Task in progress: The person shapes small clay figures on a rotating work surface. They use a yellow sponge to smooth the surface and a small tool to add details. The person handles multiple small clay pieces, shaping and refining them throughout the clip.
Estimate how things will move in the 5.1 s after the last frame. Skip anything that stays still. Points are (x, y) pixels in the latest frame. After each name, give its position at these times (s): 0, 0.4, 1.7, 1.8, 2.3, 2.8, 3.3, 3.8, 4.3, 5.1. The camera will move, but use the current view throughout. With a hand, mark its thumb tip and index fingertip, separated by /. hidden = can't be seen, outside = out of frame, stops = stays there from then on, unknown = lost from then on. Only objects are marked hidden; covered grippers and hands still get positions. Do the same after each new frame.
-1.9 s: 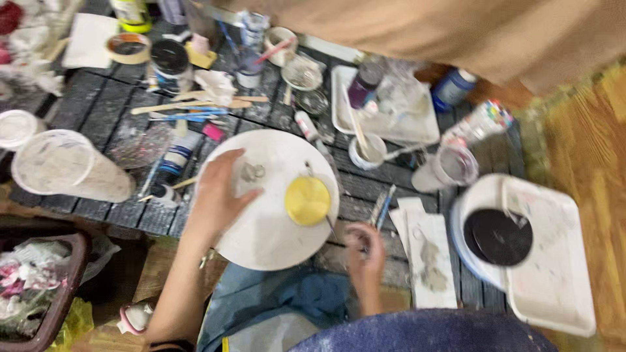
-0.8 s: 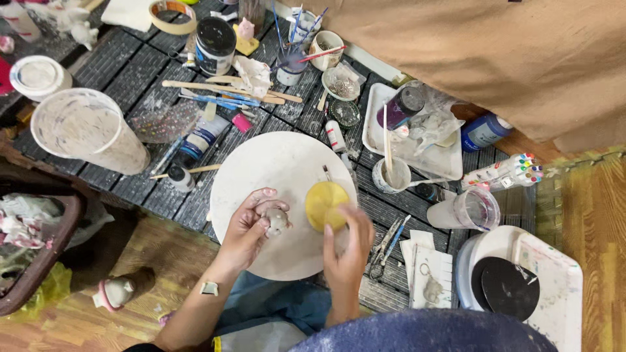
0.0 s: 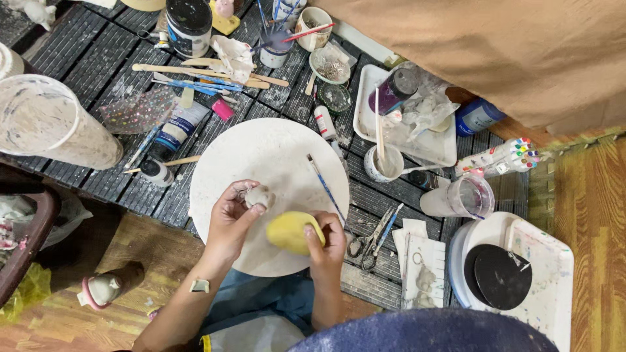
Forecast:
small gray clay figure: (257, 198) (258, 200) (280, 216) (281, 219) (282, 219) (286, 221) (285, 221) (281, 220) (281, 221) (285, 224)
round yellow sponge: (293, 232) (289, 237) (305, 233) (307, 231) (308, 236) (312, 232) (316, 232) (307, 236) (307, 239) (312, 237)
left hand: (264, 207)/(257, 184) (268, 211)/(255, 188) (286, 229)/(287, 208) (287, 231)/(289, 209) (287, 231)/(289, 209) (290, 233)/(291, 211) (290, 234)/(291, 212) (283, 234)/(285, 210) (285, 234)/(286, 211) (284, 236)/(288, 215)
right hand: (309, 227)/(316, 227) (293, 239)/(299, 233) (299, 229)/(299, 219) (301, 227)/(301, 216) (298, 229)/(297, 218) (305, 227)/(304, 218) (311, 226)/(318, 215) (299, 233)/(300, 223) (298, 236)/(299, 228) (304, 232)/(305, 224)

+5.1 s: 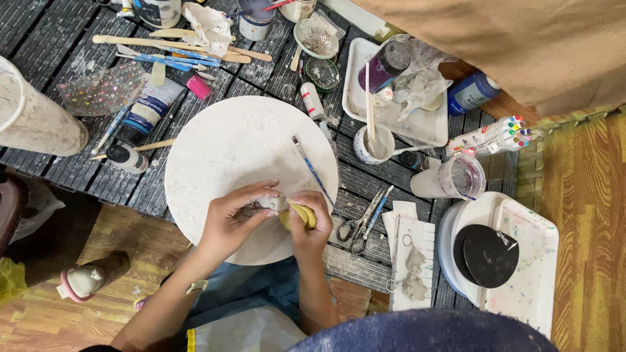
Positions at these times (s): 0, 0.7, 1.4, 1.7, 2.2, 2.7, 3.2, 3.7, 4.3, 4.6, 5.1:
small gray clay figure: (272, 203) (278, 206) (277, 209) (275, 207) (269, 202) (281, 206) (280, 208) (280, 205) (262, 202) (233, 207) (238, 206)
round yellow sponge: (300, 216) (302, 216) (304, 220) (302, 224) (304, 221) (306, 221) (307, 223) (307, 222) (298, 203) (277, 212) (277, 212)
left hand: (271, 215)/(275, 193) (275, 216)/(283, 194) (274, 218)/(284, 197) (273, 217)/(282, 195) (274, 213)/(274, 188) (276, 221)/(279, 192) (278, 222)/(280, 193) (278, 221)/(279, 193) (263, 221)/(258, 189) (224, 218)/(236, 194) (228, 212)/(242, 194)
right hand: (292, 211)/(294, 202) (295, 211)/(294, 202) (297, 213)/(297, 204) (293, 216)/(294, 208) (294, 216)/(295, 206) (297, 212)/(299, 203) (299, 214)/(300, 205) (300, 214)/(303, 206) (300, 207)/(312, 182) (325, 213)/(339, 192) (325, 168)/(337, 148)

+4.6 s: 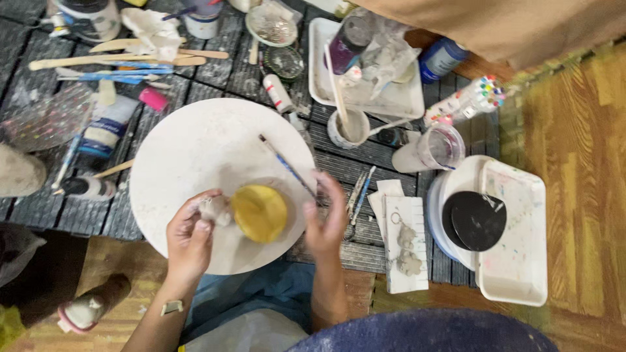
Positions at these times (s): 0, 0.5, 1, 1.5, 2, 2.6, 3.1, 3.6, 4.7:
small gray clay figure: (215, 209) (220, 208) (228, 204) (230, 204) (233, 202) (238, 198) (239, 198) (240, 202) (215, 197)
small clear spray bottle: (302, 131) (302, 131) (310, 142) (316, 147) (347, 173) (248, 223) (250, 227) (251, 228) (348, 154)
left hand: (207, 222)/(216, 196) (210, 216)/(223, 195) (218, 209)/(231, 189) (222, 208)/(231, 190) (226, 205)/(235, 187) (229, 203)/(239, 184) (231, 203)/(240, 182) (252, 213)/(216, 174) (208, 201)/(214, 178)
right hand: (309, 199)/(319, 177) (305, 155)/(314, 132) (308, 154)/(316, 127) (311, 155)/(320, 131) (347, 161)/(372, 129) (255, 214)/(260, 198) (257, 215)/(260, 199) (255, 217)/(260, 203) (355, 143)/(370, 124)

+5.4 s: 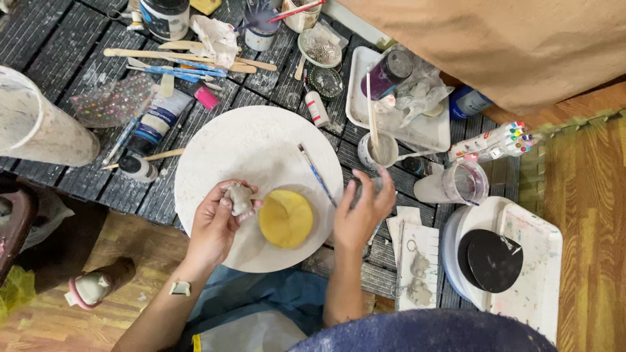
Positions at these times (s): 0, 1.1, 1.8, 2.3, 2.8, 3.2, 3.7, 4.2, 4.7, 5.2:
small gray clay figure: (240, 199) (244, 203) (267, 214) (272, 220) (273, 221) (272, 220) (271, 221) (263, 215) (258, 213) (256, 211)
round yellow sponge: (286, 218) (288, 216) (300, 221) (295, 235) (295, 238) (308, 230) (296, 238) (289, 245) (281, 248) (280, 248)
left hand: (225, 195)/(244, 183) (238, 208)/(252, 184) (266, 224)/(270, 196) (275, 234)/(275, 205) (276, 234)/(276, 205) (272, 233)/(274, 203) (273, 235)/(273, 205) (267, 228)/(262, 201) (263, 223)/(251, 202) (262, 220)/(249, 200)
right hand: (351, 182)/(358, 171) (284, 228)/(296, 216) (292, 218)/(299, 211) (286, 225)/(293, 224) (289, 233)/(294, 234) (299, 224)/(304, 215) (287, 229)/(289, 225) (279, 231)/(283, 230) (273, 232)/(286, 230) (272, 234)/(281, 234)

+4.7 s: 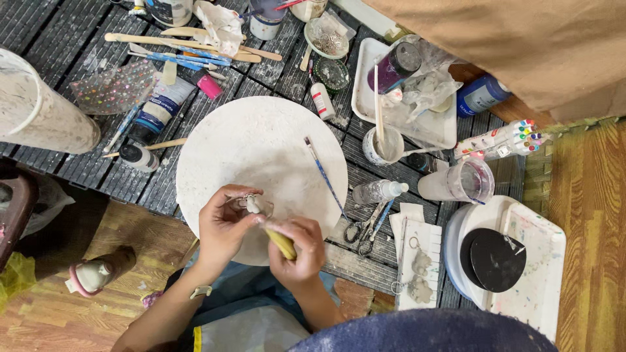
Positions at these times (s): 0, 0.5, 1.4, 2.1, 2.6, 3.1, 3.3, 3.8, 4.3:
small gray clay figure: (258, 205) (256, 203) (276, 212) (279, 216) (277, 216) (278, 214) (276, 211) (274, 212) (275, 217)
round yellow sponge: (281, 242) (279, 242) (302, 230) (305, 233) (307, 235) (308, 233) (333, 222) (309, 241) (318, 230)
left hand: (263, 216)/(251, 194) (262, 213)/(250, 192) (275, 225)/(265, 199) (275, 231)/(278, 204) (276, 231)/(278, 205) (280, 229)/(279, 202) (276, 225)/(276, 198) (275, 229)/(276, 203) (275, 230)/(276, 204)
right hand: (273, 225)/(286, 224) (272, 227)/(281, 228) (285, 222)/(308, 224) (298, 220)/(300, 227) (294, 221)/(303, 229) (295, 221)/(308, 225) (325, 211)/(338, 209) (294, 222)/(302, 229) (303, 215)/(308, 220)

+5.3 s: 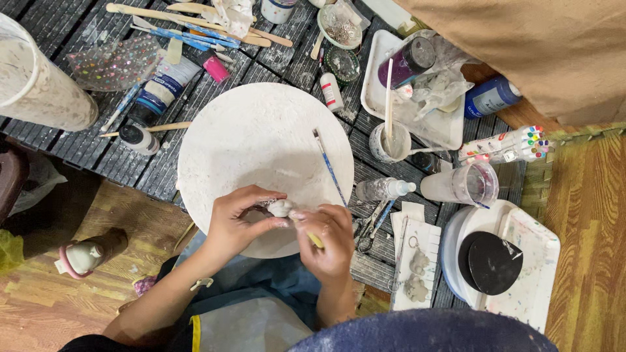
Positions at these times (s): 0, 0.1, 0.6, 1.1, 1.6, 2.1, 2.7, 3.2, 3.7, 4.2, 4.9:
small gray clay figure: (281, 207) (279, 209) (284, 210) (295, 212) (301, 213) (290, 223) (293, 214) (294, 216) (296, 226) (295, 234) (294, 222)
round yellow sponge: (315, 239) (330, 235) (298, 232) (314, 221) (316, 222) (305, 236) (313, 229) (301, 242) (306, 246) (302, 259) (307, 259)
left hand: (283, 223)/(282, 197) (283, 226)/(281, 199) (278, 216)/(281, 198) (290, 234)/(295, 195) (289, 226)/(298, 201) (285, 222)/(285, 210) (293, 244)/(298, 201) (286, 229)/(295, 201) (288, 237)/(299, 215) (283, 242)/(292, 217) (293, 243)/(298, 204)
right hand: (301, 220)/(304, 224) (314, 216)/(321, 219) (269, 228)/(297, 202) (298, 221)/(306, 206) (297, 224)/(309, 207) (282, 229)/(298, 215) (289, 224)/(305, 209) (304, 226)/(304, 206) (306, 226)/(309, 219) (306, 233)/(309, 228) (309, 220)/(307, 212)

